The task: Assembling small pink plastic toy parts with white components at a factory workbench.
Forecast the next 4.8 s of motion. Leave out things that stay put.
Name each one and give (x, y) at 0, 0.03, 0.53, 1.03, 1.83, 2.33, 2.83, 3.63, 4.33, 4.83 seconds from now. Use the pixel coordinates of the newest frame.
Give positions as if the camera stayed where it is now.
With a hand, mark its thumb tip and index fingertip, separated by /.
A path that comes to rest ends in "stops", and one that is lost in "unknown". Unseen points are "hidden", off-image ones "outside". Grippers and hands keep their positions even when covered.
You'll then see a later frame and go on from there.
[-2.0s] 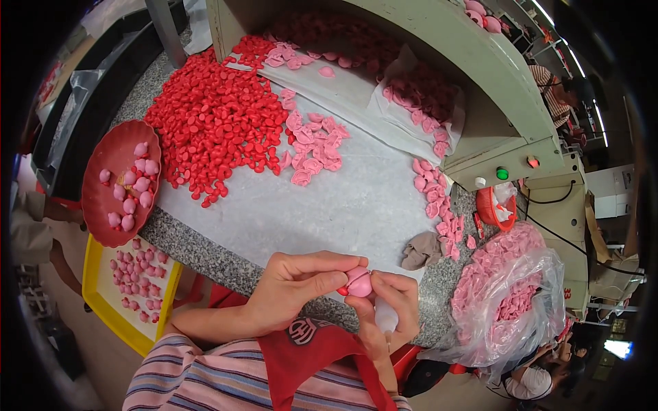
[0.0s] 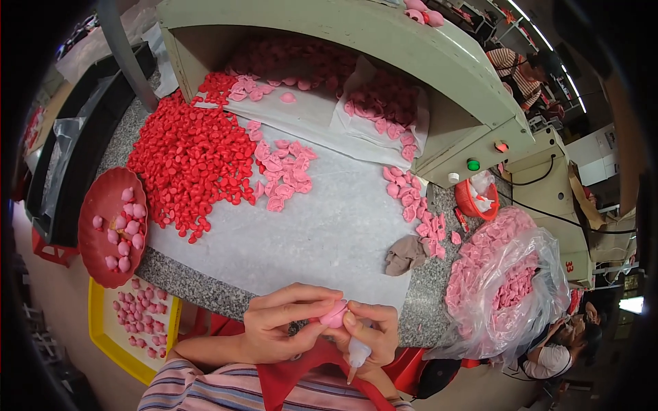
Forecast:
pink plastic toy with red feet: (333, 314) (334, 314) (337, 321) (341, 326) (327, 325) (353, 325) (368, 314) (368, 306) (372, 294) (377, 287)
small white glue bottle with needle tip: (359, 351) (360, 352) (363, 357) (369, 360) (358, 351) (385, 344) (399, 331) (408, 316) (412, 299) (415, 295)
left hand: (320, 321)/(334, 303) (321, 322)/(335, 303) (328, 329)/(338, 309) (330, 333)/(342, 313) (315, 333)/(329, 313) (338, 327)/(358, 311) (350, 320)/(369, 298) (370, 326)/(372, 292) (373, 311)/(373, 280) (375, 297)/(376, 271)
right hand: (330, 322)/(344, 316) (330, 322)/(345, 316) (333, 328)/(350, 322) (332, 336)/(353, 325) (319, 331)/(340, 309) (346, 336)/(375, 309) (358, 332)/(385, 301) (369, 318)/(385, 294) (375, 305)/(381, 289) (382, 295)/(388, 286)

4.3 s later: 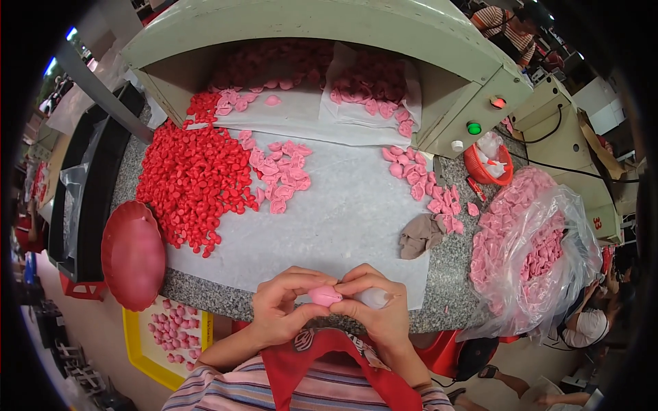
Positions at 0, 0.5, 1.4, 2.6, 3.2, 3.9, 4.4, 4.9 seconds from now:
pink plastic toy with red feet: (324, 296) (334, 287) (325, 317) (335, 309) (340, 308) (336, 289) (314, 270) (507, 276)
small white glue bottle with needle tip: (374, 298) (382, 293) (365, 316) (373, 311) (384, 320) (423, 262) (351, 309) (529, 293)
gray-brown wiping cloth: (421, 235) (421, 235) (421, 235) (421, 235) (421, 235) (421, 230) (349, 274) (401, 232)
left hand: (328, 314)/(320, 283) (335, 298)/(330, 271) (326, 337)/(320, 311) (325, 316)/(333, 304) (324, 312)/(337, 301) (321, 282)/(333, 274) (302, 261)/(322, 253) (494, 271)/(494, 256)
right hand: (331, 308)/(337, 290) (342, 296)/(348, 285) (341, 322)/(344, 309) (345, 317)/(353, 305) (346, 322)/(360, 310) (407, 257)/(415, 249) (334, 302)/(331, 288) (518, 284)/(522, 278)

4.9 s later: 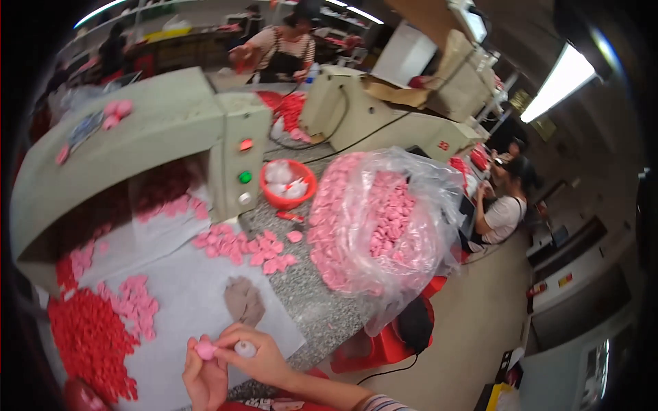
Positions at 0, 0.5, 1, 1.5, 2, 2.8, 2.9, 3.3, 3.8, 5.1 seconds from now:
pink plastic toy with red feet: (206, 350) (212, 338) (218, 327) (170, 355) (165, 360) (140, 375) (141, 378) (145, 385) (145, 392) (157, 382)
small white glue bottle with needle tip: (245, 349) (321, 336) (255, 326) (187, 359) (184, 363) (165, 387) (165, 389) (167, 391) (165, 398) (174, 377)
gray-brown wiping cloth: (244, 300) (244, 300) (244, 300) (244, 300) (244, 300) (244, 300) (244, 300) (244, 300) (244, 300) (200, 366)
left hand: (191, 352)/(193, 340) (305, 365)/(298, 350) (208, 331)/(212, 312) (163, 358)/(170, 346) (160, 363)/(166, 352) (130, 380)/(141, 371) (132, 383)/(142, 372) (145, 396)/(146, 378) (148, 402)/(145, 384) (149, 385)/(157, 374)
right hand: (219, 352)/(220, 346) (311, 354)/(315, 348) (232, 337)/(235, 315) (172, 366)/(173, 353) (169, 370)/(168, 357) (150, 382)/(150, 377) (150, 385)/(150, 380) (154, 391)/(152, 385) (152, 397)/(148, 388) (160, 380)/(160, 373)

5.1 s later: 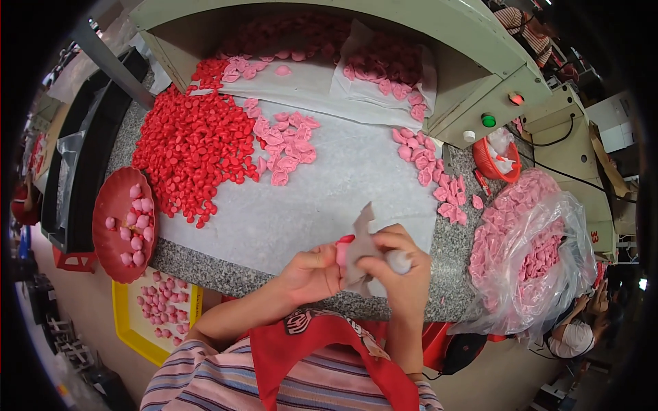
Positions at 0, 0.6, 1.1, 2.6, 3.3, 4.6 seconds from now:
pink plastic toy with red feet: (343, 250) (354, 260) (342, 270) (346, 273) (348, 279) (328, 283)
small white glue bottle with needle tip: (399, 262) (392, 280) (382, 288) (382, 280) (377, 297) (362, 280)
gray-brown wiping cloth: (361, 252) (411, 218) stops
left hand: (324, 247)/(353, 239) (345, 263)/(365, 246) (336, 279)/(353, 256) (351, 290)/(347, 262) (344, 289)/(345, 267) (315, 278)/(320, 269)
right hand: (362, 253)/(371, 242) (365, 271)/(367, 257) (350, 277)/(354, 270) (360, 277)/(359, 265) (341, 289)/(357, 264) (335, 284)/(328, 259)

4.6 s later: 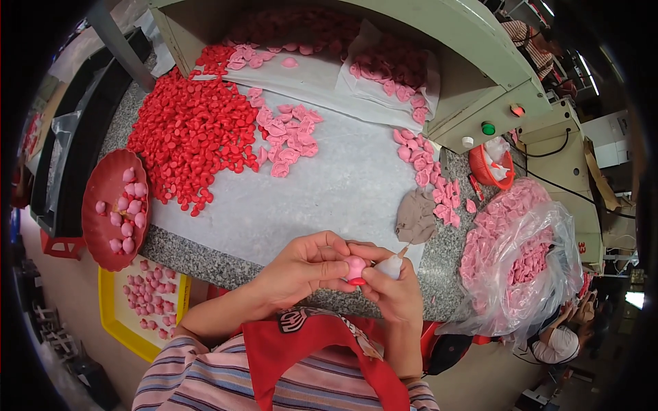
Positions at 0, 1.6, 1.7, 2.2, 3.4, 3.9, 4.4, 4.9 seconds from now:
pink plastic toy with red feet: (355, 270) (358, 264) (358, 263) (361, 263) (364, 262) (364, 255) (365, 247) (361, 248)
left hand: (342, 265)/(348, 255) (358, 273)/(364, 244) (357, 273)/(363, 245) (362, 272)/(365, 246) (359, 267)/(365, 244) (359, 262)/(367, 236) (363, 255)/(370, 226) (361, 257)/(367, 227)
right hand: (361, 271)/(354, 246) (372, 269)/(371, 258) (372, 269)/(372, 258) (375, 270)/(375, 258) (366, 269)/(374, 256) (366, 262)/(374, 249) (371, 253)/(375, 241) (369, 253)/(372, 244)

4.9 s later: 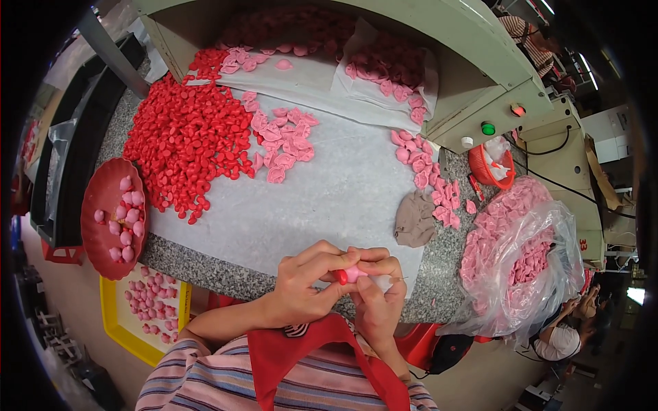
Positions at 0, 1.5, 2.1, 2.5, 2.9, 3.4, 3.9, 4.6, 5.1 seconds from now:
pink plastic toy with red feet: (351, 273) (389, 271) (311, 278) (288, 277) (283, 276) (293, 265) (304, 259) stops
small white glue bottle with needle tip: (381, 282) (415, 273) (362, 279) (332, 282) (322, 278) (330, 267) (339, 262) stops
left hand: (352, 281)/(356, 253) (385, 278)/(394, 257) (296, 282)/(320, 251) (272, 283)/(290, 254) (272, 283)/(285, 253) (284, 272)/(296, 243) (296, 266)/(305, 236) stops
right hand: (358, 277)/(362, 269) (392, 275)/(391, 256) (332, 279)/(332, 268) (303, 285)/(299, 262) (292, 283)/(292, 265) (301, 273)/(303, 256) (311, 264)/(311, 246) stops

